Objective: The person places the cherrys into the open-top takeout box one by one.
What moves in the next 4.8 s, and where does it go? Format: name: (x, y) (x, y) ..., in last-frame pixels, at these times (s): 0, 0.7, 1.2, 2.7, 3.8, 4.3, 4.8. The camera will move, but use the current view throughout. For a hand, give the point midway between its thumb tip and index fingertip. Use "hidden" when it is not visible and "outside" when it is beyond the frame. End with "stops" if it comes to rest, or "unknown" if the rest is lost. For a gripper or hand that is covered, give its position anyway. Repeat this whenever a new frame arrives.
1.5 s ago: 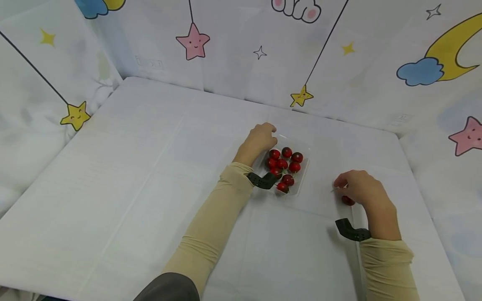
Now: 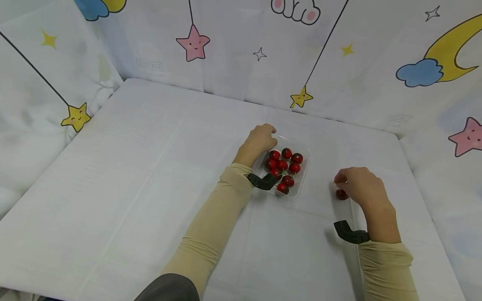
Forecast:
dark red cherry with stem: (342, 194) (335, 181) (330, 179) (309, 164) (297, 170) stops
right hand: (338, 185) (337, 176) (333, 174) (321, 159) (306, 166) (304, 168) (302, 169)

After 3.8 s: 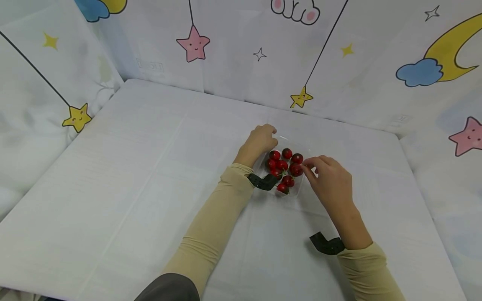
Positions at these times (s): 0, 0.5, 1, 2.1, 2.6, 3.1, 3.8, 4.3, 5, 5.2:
dark red cherry with stem: (297, 170) (294, 171) (293, 171) (291, 170) (288, 170) stops
right hand: (306, 166) (304, 168) (302, 169) (299, 171) (297, 172) (295, 173) (294, 174) (292, 175) (288, 179) (287, 179)

